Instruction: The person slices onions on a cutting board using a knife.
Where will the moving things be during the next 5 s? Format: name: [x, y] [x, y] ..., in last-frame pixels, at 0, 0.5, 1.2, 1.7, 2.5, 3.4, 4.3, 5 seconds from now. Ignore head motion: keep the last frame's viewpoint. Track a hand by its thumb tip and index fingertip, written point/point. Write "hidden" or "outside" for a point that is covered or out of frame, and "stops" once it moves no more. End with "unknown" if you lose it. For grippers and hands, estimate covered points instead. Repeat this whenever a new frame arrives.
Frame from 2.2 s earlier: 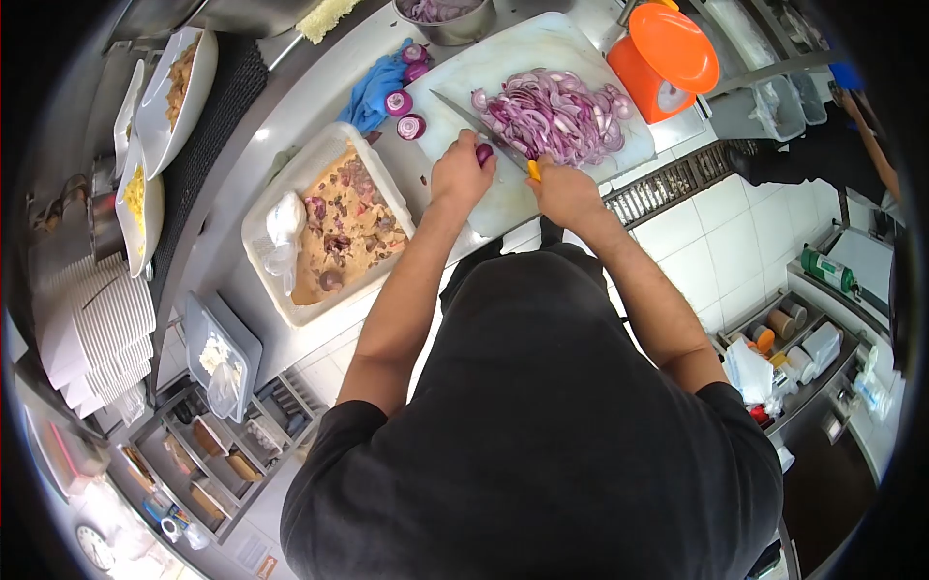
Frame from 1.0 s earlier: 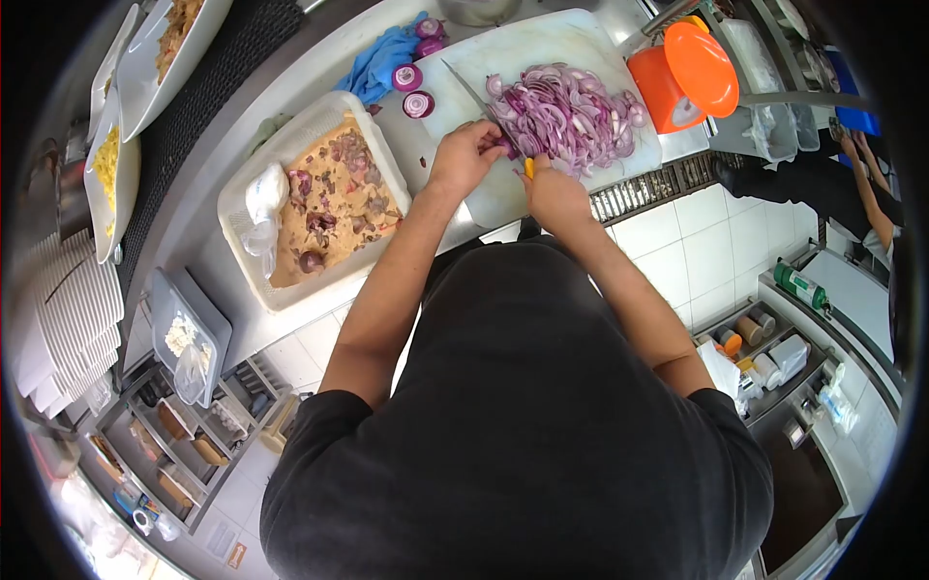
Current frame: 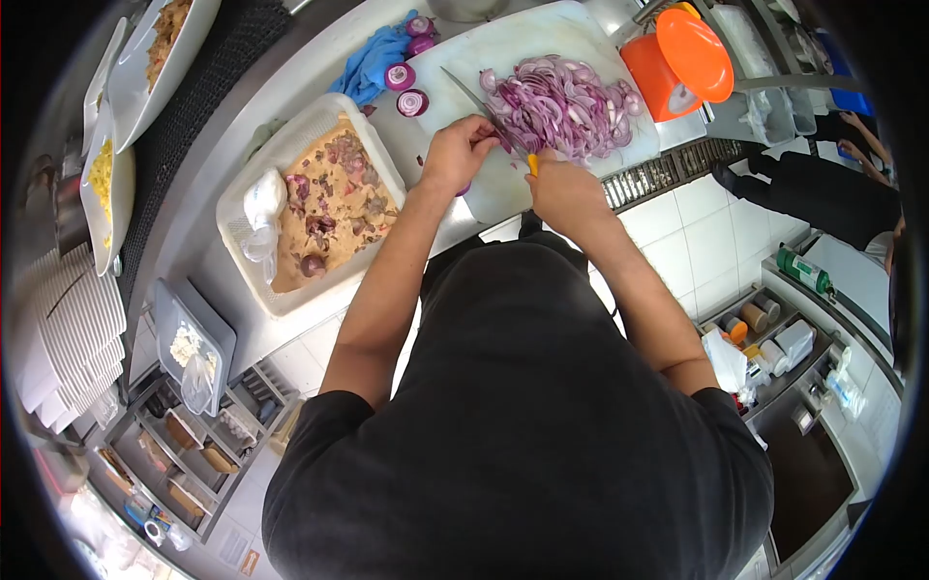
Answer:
yellow-handled knife: [498, 122] [493, 120] [504, 155] [511, 124] [512, 140] [499, 122] [495, 123] [492, 120]
peeled red onion: [463, 188] [463, 188] [462, 178] [503, 141] stops
left hand: [496, 143]/[490, 129] [499, 145]/[493, 130] [462, 194]/[457, 161] [509, 155]/[495, 126] [508, 160]/[491, 133] [504, 160]/[490, 131] [499, 158]/[490, 139] [500, 154]/[496, 137]
right hand: [530, 179]/[548, 169] [523, 181]/[541, 171] [541, 202]/[555, 191] [541, 175]/[559, 167] [544, 202]/[562, 196] [536, 172]/[553, 163] [527, 179]/[544, 169] [521, 180]/[539, 170]

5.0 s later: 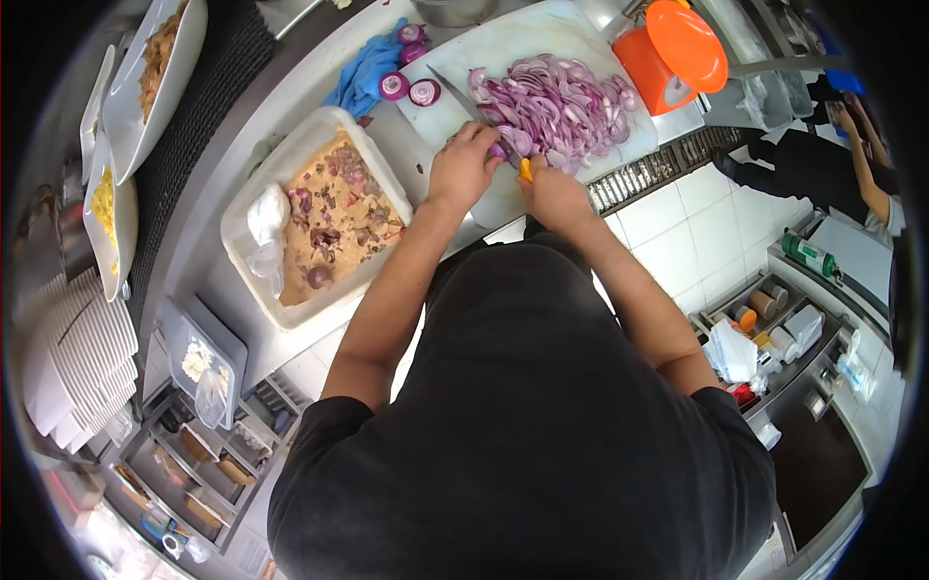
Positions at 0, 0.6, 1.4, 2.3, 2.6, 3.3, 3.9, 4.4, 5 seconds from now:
yellow-handled knife: [488, 125] [504, 111] [504, 128] [500, 124] [500, 121] [513, 156] [526, 175] [523, 127] [509, 123]
red onion half: [512, 123] [512, 123] [512, 123] [512, 123] [512, 123] [512, 123] [517, 116] [498, 145] [505, 141]
left hand: [498, 158]/[493, 141] [506, 150]/[490, 132] [499, 150]/[493, 134] [499, 149]/[493, 134] [498, 148]/[492, 135] [510, 124]/[499, 108] [527, 127]/[511, 89] [504, 159]/[488, 134] [508, 153]/[498, 131]
right hand: [521, 183]/[538, 172] [540, 160]/[554, 150] [538, 189]/[554, 177] [532, 184]/[549, 174] [532, 180]/[548, 171] [536, 196]/[551, 186] [545, 216]/[559, 209] [559, 174]/[572, 166] [544, 174]/[561, 164]

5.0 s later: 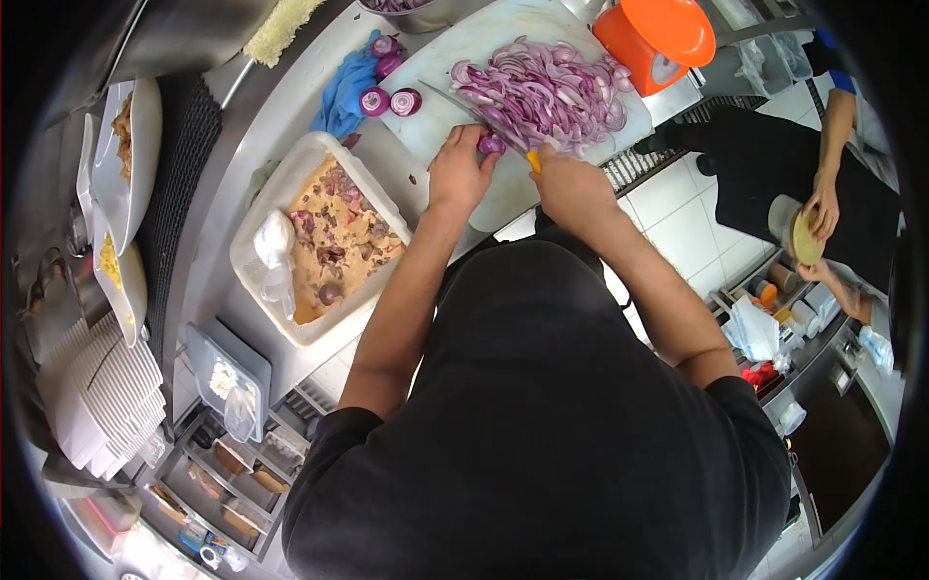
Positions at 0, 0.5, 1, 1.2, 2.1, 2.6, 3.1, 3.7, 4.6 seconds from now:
right hand: [532, 175]/[549, 161] [524, 181]/[540, 169] [512, 175]/[530, 163] [522, 173]/[539, 161] [521, 174]/[538, 165] [520, 174]/[539, 160] [519, 178]/[539, 167] [516, 172]/[532, 160] [519, 176]/[538, 166]

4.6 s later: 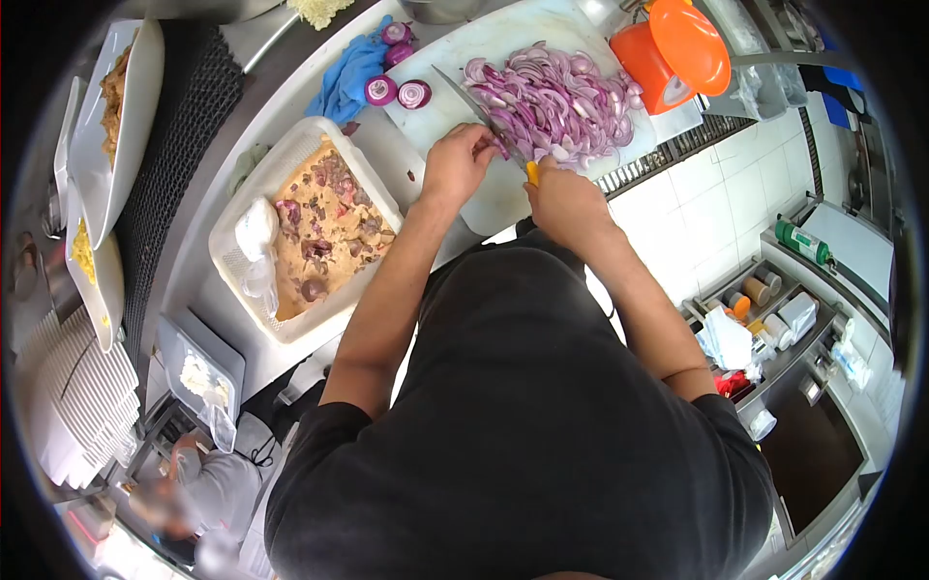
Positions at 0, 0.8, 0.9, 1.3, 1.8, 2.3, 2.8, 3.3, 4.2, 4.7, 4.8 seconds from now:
yellow-handled knife: [495, 126] [497, 143] [503, 140] [503, 130] [491, 138] [478, 128] [483, 132] [481, 132] [477, 135] [483, 136] [478, 130]
peeled red onion: [414, 94] [417, 93] [417, 93] [490, 150] [490, 151] [492, 149] [484, 154] [484, 152] [483, 152] [482, 156] [487, 161]
left hand: [495, 149]/[489, 138] [423, 117]/[416, 88] [421, 119]/[415, 91] [493, 167]/[484, 137] [493, 166]/[479, 141] [495, 164]/[480, 139] [495, 172]/[478, 143] [488, 165]/[480, 147] [486, 164]/[478, 146] [493, 164]/[473, 148] [499, 170]/[476, 153]
right hand: [529, 183]/[547, 175] [531, 198]/[548, 191] [535, 198]/[553, 191] [540, 190]/[557, 181] [534, 204]/[552, 193] [517, 184]/[534, 174] [529, 186]/[544, 176] [518, 185]/[538, 172] [511, 191]/[532, 179] [523, 186]/[540, 172] [520, 185]/[536, 172]

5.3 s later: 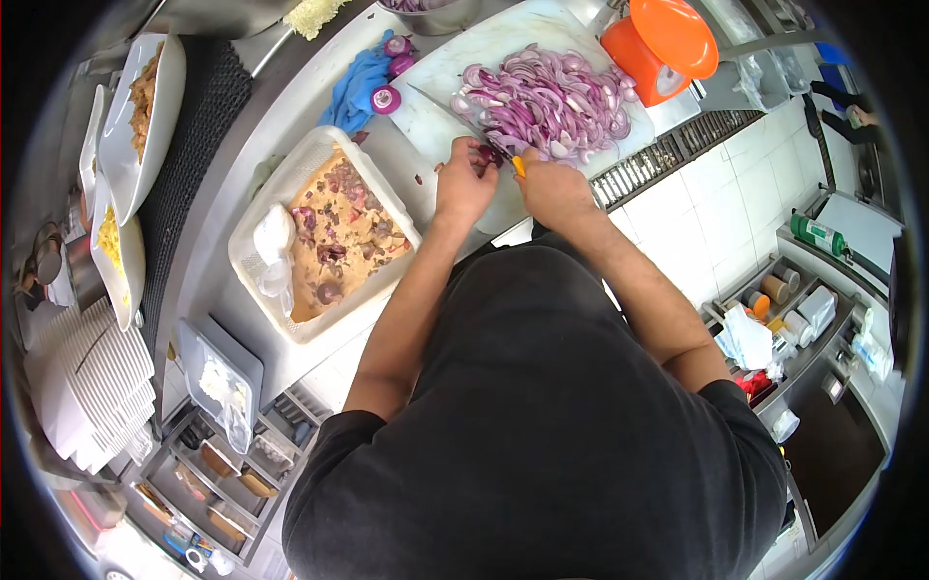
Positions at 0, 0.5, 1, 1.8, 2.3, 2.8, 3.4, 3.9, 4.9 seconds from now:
yellow-handled knife: [478, 130] [478, 132] [481, 142] [497, 124] [533, 116] [551, 128] [558, 141] [498, 196] [489, 148]
red onion half: hidden hidden hidden hidden hidden hidden [488, 139] [429, 172] [488, 160]
left hand: [496, 166]/[477, 148] [487, 162]/[481, 152] [486, 161]/[480, 152] [495, 162]/[486, 150] [501, 152]/[491, 140] [504, 147]/[489, 130] [501, 153]/[473, 133] [449, 177]/[418, 158] [489, 172]/[484, 152]
right hand: [520, 180]/[534, 168] [522, 186]/[536, 176] [520, 191]/[535, 180] [534, 180]/[553, 167] [569, 178]/[586, 162] [584, 188]/[598, 173] [594, 194]/[607, 188] [551, 231]/[567, 220] [518, 200]/[540, 192]

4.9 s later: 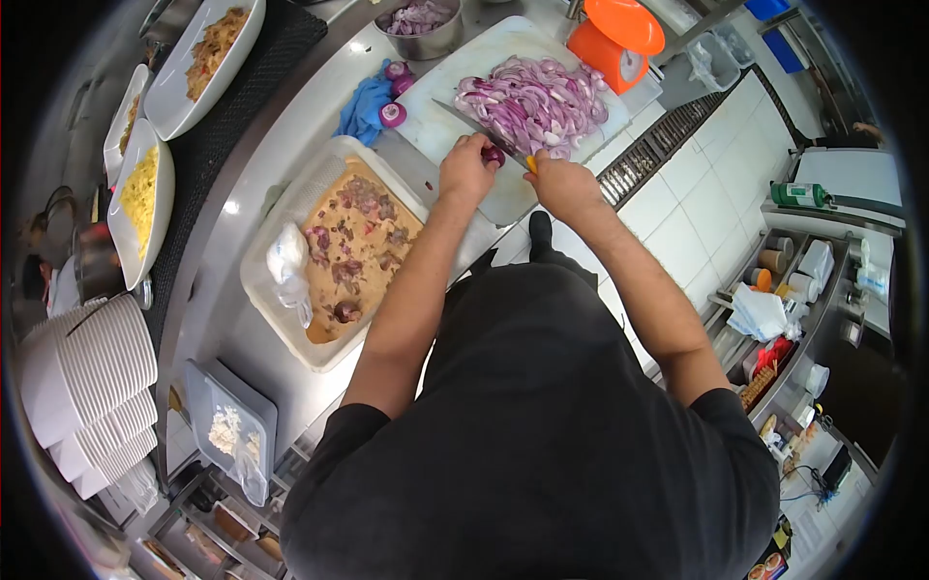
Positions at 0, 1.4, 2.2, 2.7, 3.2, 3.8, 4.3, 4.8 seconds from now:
yellow-handled knife: [493, 136] [487, 132] [486, 125] [483, 126] [482, 127] [481, 127] [483, 120] [499, 142]
left hand: [495, 165]/[488, 147] [496, 162]/[486, 146] [506, 157]/[482, 137] [495, 153]/[485, 144] [493, 154]/[485, 144] [493, 154]/[484, 146] [493, 153]/[489, 141] [407, 123]/[392, 103]
right hand: [526, 178]/[544, 170] [517, 173]/[533, 163] [520, 168]/[534, 159] [517, 167]/[532, 160] [515, 169]/[530, 162] [513, 170]/[528, 161] [517, 162]/[532, 153] [535, 179]/[548, 172]

